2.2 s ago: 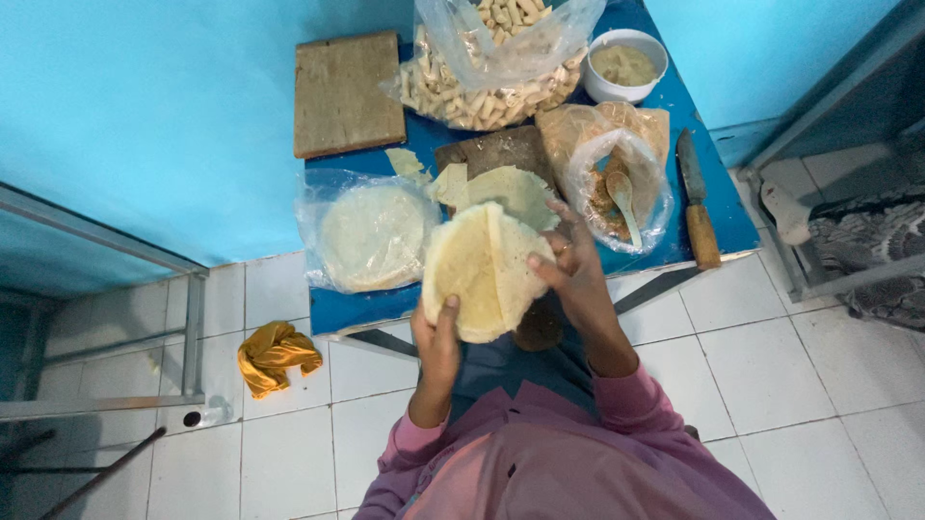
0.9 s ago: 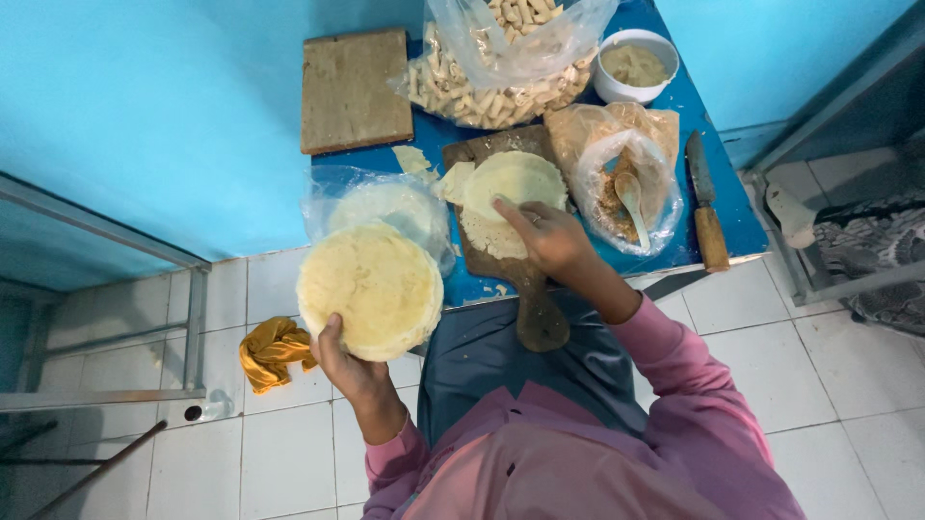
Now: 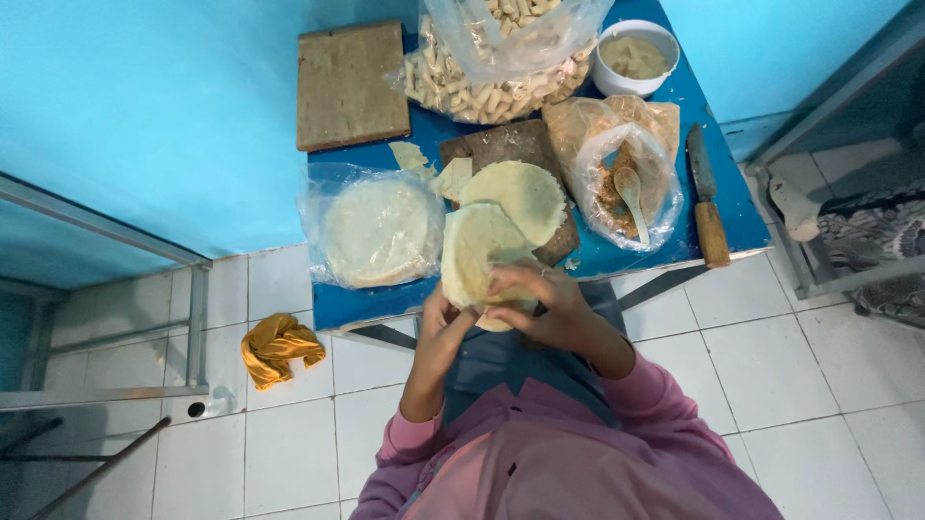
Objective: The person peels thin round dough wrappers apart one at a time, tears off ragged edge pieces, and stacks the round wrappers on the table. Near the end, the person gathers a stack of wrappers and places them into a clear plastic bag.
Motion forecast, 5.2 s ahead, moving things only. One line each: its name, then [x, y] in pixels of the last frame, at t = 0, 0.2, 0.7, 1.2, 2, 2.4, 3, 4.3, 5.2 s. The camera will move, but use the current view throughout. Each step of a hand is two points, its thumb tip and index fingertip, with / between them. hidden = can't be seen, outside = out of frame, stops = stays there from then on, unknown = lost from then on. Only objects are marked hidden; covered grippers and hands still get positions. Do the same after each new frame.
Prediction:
stack of round dough wrappers: [483, 260] [485, 260] [481, 268] [460, 293] [397, 303] [361, 312] [349, 314] [477, 267] [462, 311]
thin round dough wrapper: hidden hidden [496, 284] [510, 260] [551, 183] [568, 168] [518, 193] [513, 202] [513, 202]
left hand: [477, 307]/[475, 270] [480, 313]/[478, 272] [477, 287]/[478, 277] [427, 288]/[440, 275] [350, 311]/[356, 290] [313, 326]/[312, 301] [302, 334]/[297, 306] [478, 301]/[470, 272] [433, 314]/[435, 287]
right hand: [492, 315]/[492, 270] [503, 307]/[501, 263] [496, 313]/[514, 240] [533, 253]/[551, 189] [557, 178]/[563, 131] [528, 213]/[522, 175] [495, 234]/[472, 209] [502, 284]/[503, 250] [514, 271]/[518, 211]

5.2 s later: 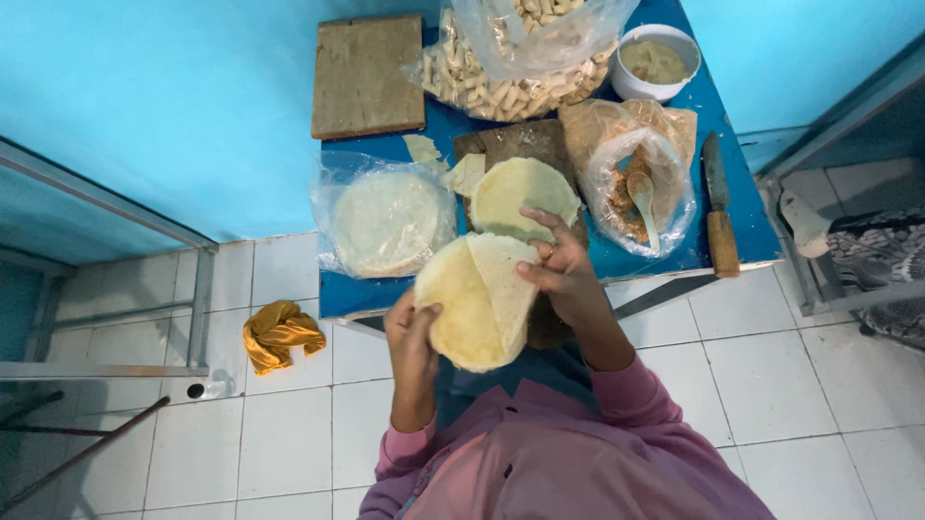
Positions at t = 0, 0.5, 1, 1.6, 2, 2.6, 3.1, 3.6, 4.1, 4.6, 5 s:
stack of round dough wrappers: [465, 308] [364, 316] [343, 317] [435, 299] [478, 270] [483, 271] [467, 283] [468, 314] [404, 305] [344, 323] [361, 319]
thin round dough wrapper: [507, 279] [585, 233] [523, 199] [521, 201] [523, 204] [523, 204] [523, 204] [523, 204] [523, 204] [523, 204] hidden
thin round dough wrapper: hidden hidden hidden hidden hidden hidden [500, 284] [491, 292] [521, 285] [569, 124] [521, 192]
left hand: [436, 308]/[440, 282] [328, 340]/[325, 306] [307, 345]/[300, 308] [409, 309]/[405, 281] [474, 298]/[460, 258] [483, 298]/[470, 269] [454, 292]/[450, 281] [456, 317]/[454, 317] [362, 319]/[353, 287] [317, 341]/[302, 304] [335, 334]/[325, 300]
right hand: [521, 270]/[527, 211] [586, 216]/[615, 159] [533, 229]/[499, 201] [524, 234]/[520, 195] [488, 322]/[502, 269] [499, 303]/[511, 253] [527, 268]/[534, 225] [489, 304]/[496, 231] [561, 251]/[582, 197] [562, 143]/[571, 105] [519, 229]/[503, 201]

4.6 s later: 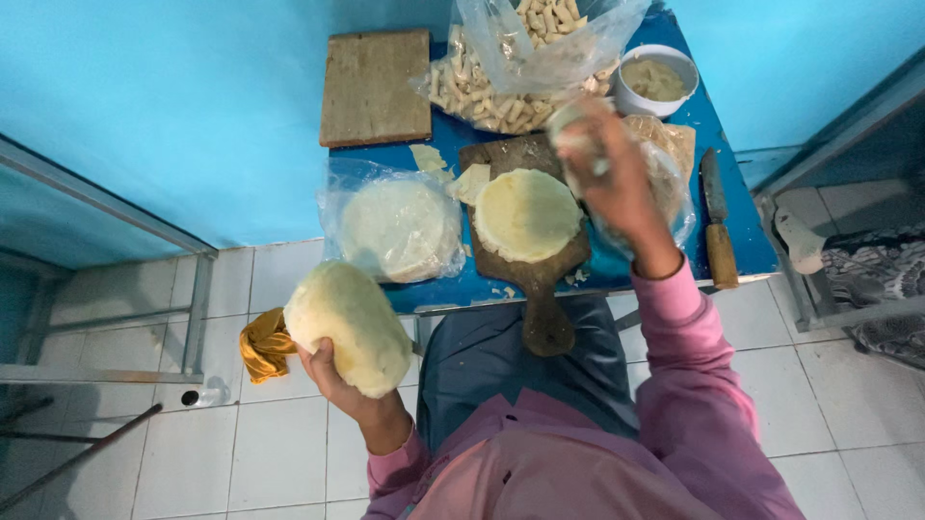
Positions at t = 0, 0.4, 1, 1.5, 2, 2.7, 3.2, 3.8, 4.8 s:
stack of round dough wrappers: [347, 328] [364, 324] [390, 321] [390, 320] [396, 318] [446, 309] [490, 290] [458, 334] [376, 344]
thin round dough wrapper: [572, 137] [525, 203] [522, 205] [529, 207] [531, 205] [527, 213] [527, 213] [527, 213] hidden
thin round dough wrapper: hidden hidden hidden hidden hidden hidden hidden [503, 325] [523, 208]
left hand: [320, 345]/[305, 309] [338, 339]/[329, 305] [366, 327]/[359, 296] [367, 326]/[359, 299] [376, 323]/[366, 296] [435, 304]/[428, 285] [486, 305]/[481, 281] [431, 323]/[447, 296] [340, 342]/[357, 294]
right hand: [565, 156]/[575, 119] [522, 239]/[506, 210] [550, 203]/[555, 162] [576, 202]/[583, 154] [505, 225]/[491, 193] [518, 281]/[515, 236] [524, 294]/[537, 270] [516, 318]/[520, 241] [536, 240]/[491, 211]

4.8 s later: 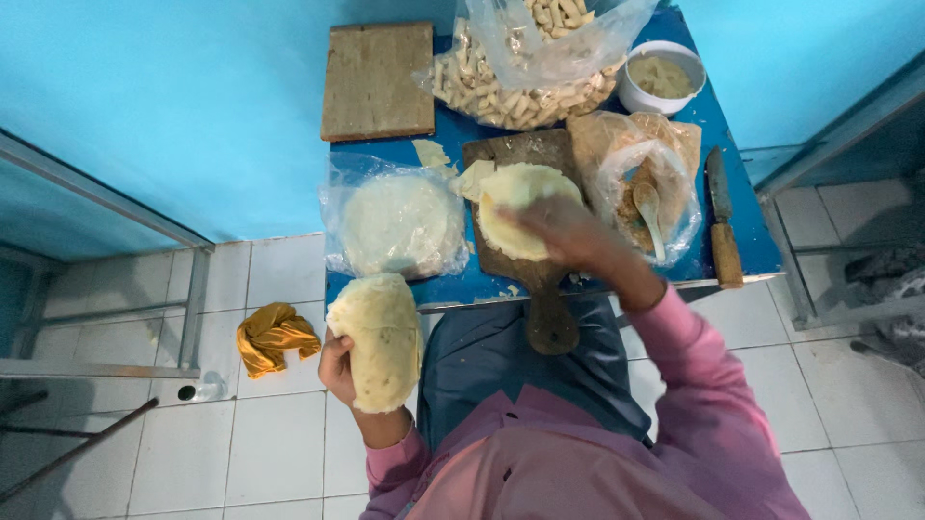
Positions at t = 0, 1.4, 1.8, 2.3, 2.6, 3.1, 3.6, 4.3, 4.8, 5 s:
stack of round dough wrappers: [377, 341] [385, 338] [388, 336] [393, 337] [394, 336] [389, 336] [426, 317] [491, 272] [495, 282] [493, 285]
left hand: [341, 339]/[358, 290] [351, 338]/[366, 295] [355, 336]/[369, 294] [362, 334]/[376, 292] [362, 333]/[373, 292] [354, 336]/[365, 293] [406, 307]/[402, 286] [489, 293]/[486, 278] [491, 301]/[487, 291] [486, 301]/[480, 292]
right hand: [539, 237]/[494, 207] [526, 185]/[524, 140] [542, 186]/[538, 145] [521, 218]/[522, 173] [501, 245]/[491, 203] [561, 224]/[568, 179] [541, 246]/[550, 213] [516, 308]/[538, 260] [520, 304]/[534, 263] [517, 303]/[531, 264]

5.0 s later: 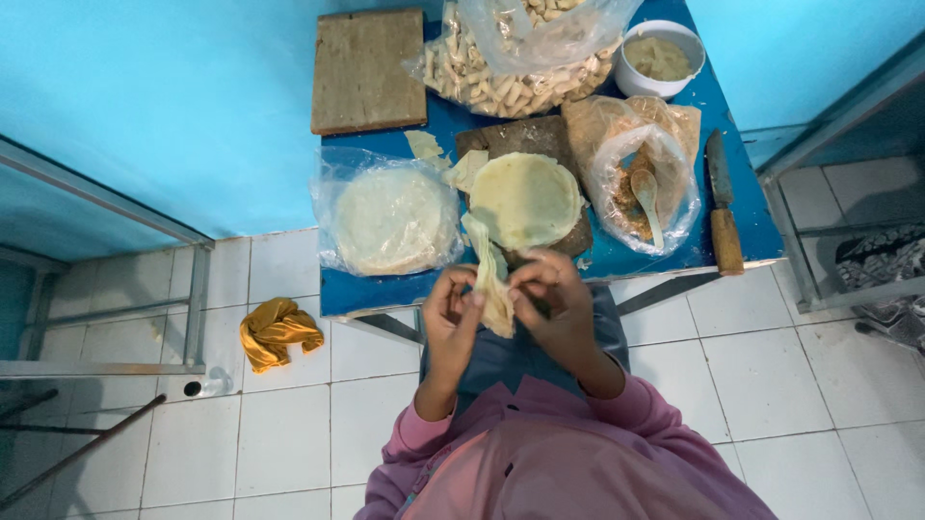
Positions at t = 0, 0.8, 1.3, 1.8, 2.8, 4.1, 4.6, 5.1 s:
stack of round dough wrappers: [490, 277] [476, 302] [378, 317] [375, 317] [394, 319] [423, 314] [472, 288] [488, 274]
thin round dough wrapper: hidden [513, 288] [571, 272] [540, 142] [510, 202] [523, 200] stops
left hand: [483, 294]/[477, 284] [468, 308]/[458, 297] [337, 316]/[358, 273] [337, 322]/[353, 275] [362, 315]/[361, 272] [399, 305]/[402, 281] [450, 282]/[452, 276] [480, 291]/[478, 278]
right hand: [514, 295]/[528, 255] [516, 277]/[531, 225] [594, 249]/[616, 207] [532, 181]/[525, 164] [509, 172]/[500, 138] [540, 242]/[531, 207] [516, 289]/[523, 250] [509, 301]/[520, 256]

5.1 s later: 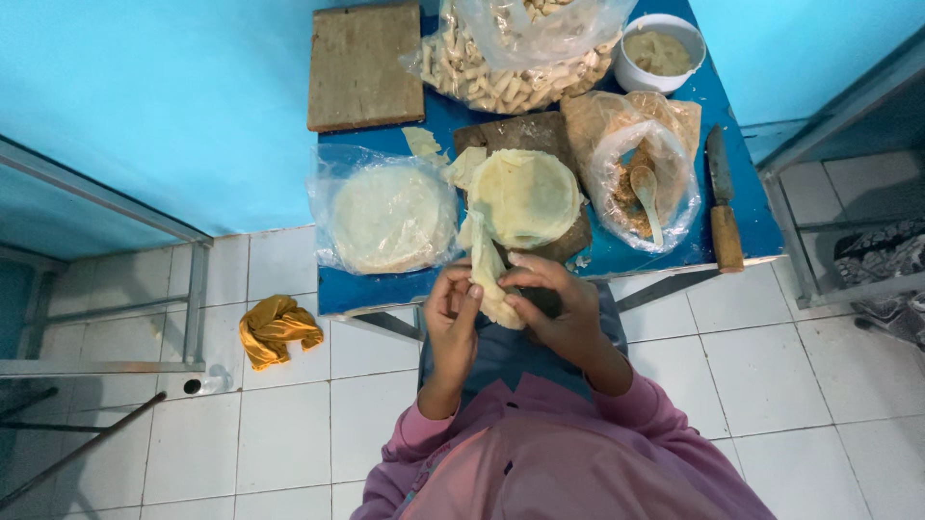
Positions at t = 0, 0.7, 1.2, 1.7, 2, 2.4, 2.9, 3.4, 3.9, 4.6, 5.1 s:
stack of round dough wrappers: [487, 272] [489, 279] [489, 282] [488, 300] [479, 296] [486, 318] [482, 310] [461, 298] [426, 302] [412, 312] [374, 247]
thin round dough wrapper: hidden hidden hidden hidden [508, 293] [504, 312] [507, 294] [512, 276] [526, 279] [548, 278] [472, 296]
left hand: [479, 289]/[477, 276] [488, 297]/[486, 292] [459, 291]/[469, 279] [489, 302]/[477, 301] [478, 304]/[468, 302] [476, 314]/[473, 299] [458, 321]/[472, 314] [431, 300]/[429, 302] [382, 315]/[378, 302] [352, 330]/[347, 303] [310, 270]/[333, 219]
right hand: [508, 299]/[519, 254] [504, 301]/[516, 241] [512, 284]/[523, 236] [492, 326]/[504, 241] [512, 282]/[528, 228] [504, 306]/[514, 277] [508, 306]/[517, 231] [535, 271]/[557, 218] [569, 251]/[592, 208] [610, 240]/[638, 204] [502, 316]/[489, 266]

